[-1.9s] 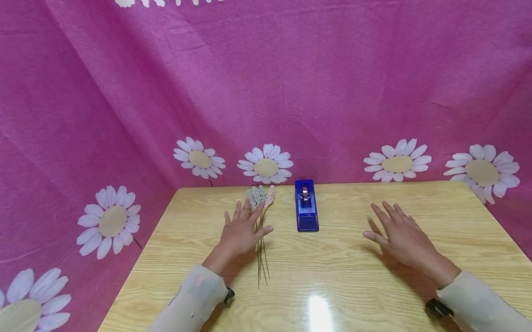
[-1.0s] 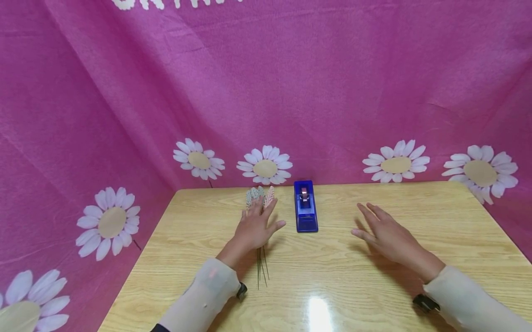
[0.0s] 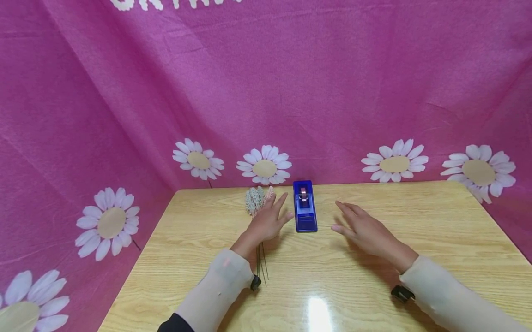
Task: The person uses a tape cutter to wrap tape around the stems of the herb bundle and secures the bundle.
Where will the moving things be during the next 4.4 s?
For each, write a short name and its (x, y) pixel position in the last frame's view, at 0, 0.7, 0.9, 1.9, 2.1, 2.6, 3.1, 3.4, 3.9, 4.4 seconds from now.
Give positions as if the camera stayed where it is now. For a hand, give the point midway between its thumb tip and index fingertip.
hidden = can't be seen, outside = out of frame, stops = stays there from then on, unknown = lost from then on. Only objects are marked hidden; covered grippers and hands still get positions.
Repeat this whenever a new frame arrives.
left hand: (292, 200) (298, 196) stops
right hand: (335, 210) (321, 208) (317, 207) (307, 208) stops

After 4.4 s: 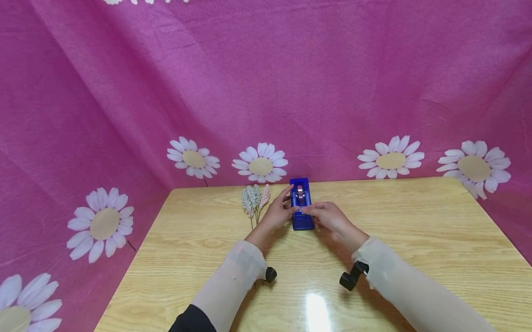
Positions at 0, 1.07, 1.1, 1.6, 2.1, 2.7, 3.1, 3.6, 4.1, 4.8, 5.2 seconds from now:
clear tape strip: (302, 204) (303, 208) (303, 208) (303, 211) (303, 214) (303, 216) (303, 219) (304, 221) (304, 224) stops
right hand: (304, 209) (306, 216) (306, 216) (305, 220) (305, 225) (305, 229) (305, 234) (306, 236) (306, 242) stops

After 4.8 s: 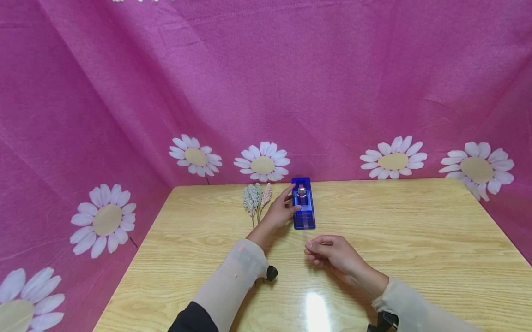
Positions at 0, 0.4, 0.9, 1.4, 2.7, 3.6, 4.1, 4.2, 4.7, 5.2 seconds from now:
herb bundle with green and pink sprigs: (255, 217) (255, 217) (255, 217) (255, 217) (254, 220) (251, 218) (247, 217) (249, 218) (250, 225) (254, 245)
clear tape strip: (305, 225) (306, 227) (306, 230) (307, 230) (305, 230) (305, 230) (306, 229) (306, 228) (306, 218) (304, 209)
left hand: (300, 193) (300, 194) (285, 198) (264, 207) (254, 222) (254, 218) (251, 219) (252, 219) (248, 231) (249, 246)
right hand: (307, 243) (307, 244) (307, 246) (308, 247) (305, 247) (306, 246) (306, 244) (307, 243) (307, 231) (308, 215)

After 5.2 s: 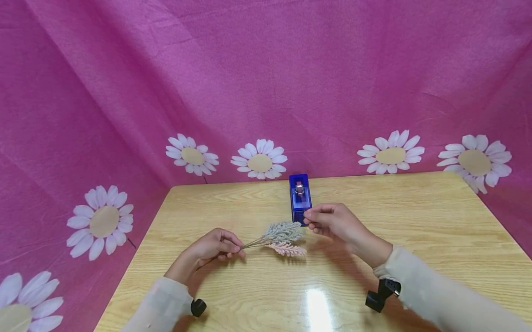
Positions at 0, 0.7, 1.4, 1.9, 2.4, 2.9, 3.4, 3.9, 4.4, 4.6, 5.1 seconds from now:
herb bundle with green and pink sprigs: (252, 243) (294, 239) (316, 223) stops
clear tape strip: (302, 207) (302, 206) (303, 212) (303, 215) (304, 218) (305, 221) (305, 220) (304, 215) stops
left hand: (247, 244) (287, 238) (306, 225) (305, 222) stops
right hand: (306, 213) (304, 213) (304, 220) (305, 226) (306, 229) (308, 233) (311, 228) (309, 205) (307, 214) stops

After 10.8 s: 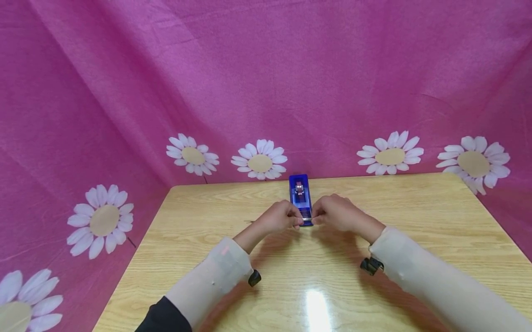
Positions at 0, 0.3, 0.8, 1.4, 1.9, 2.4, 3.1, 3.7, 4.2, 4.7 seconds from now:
left hand: (304, 220) (303, 218) (304, 218) (302, 217) (302, 216) (302, 216) (303, 214) (301, 213) stops

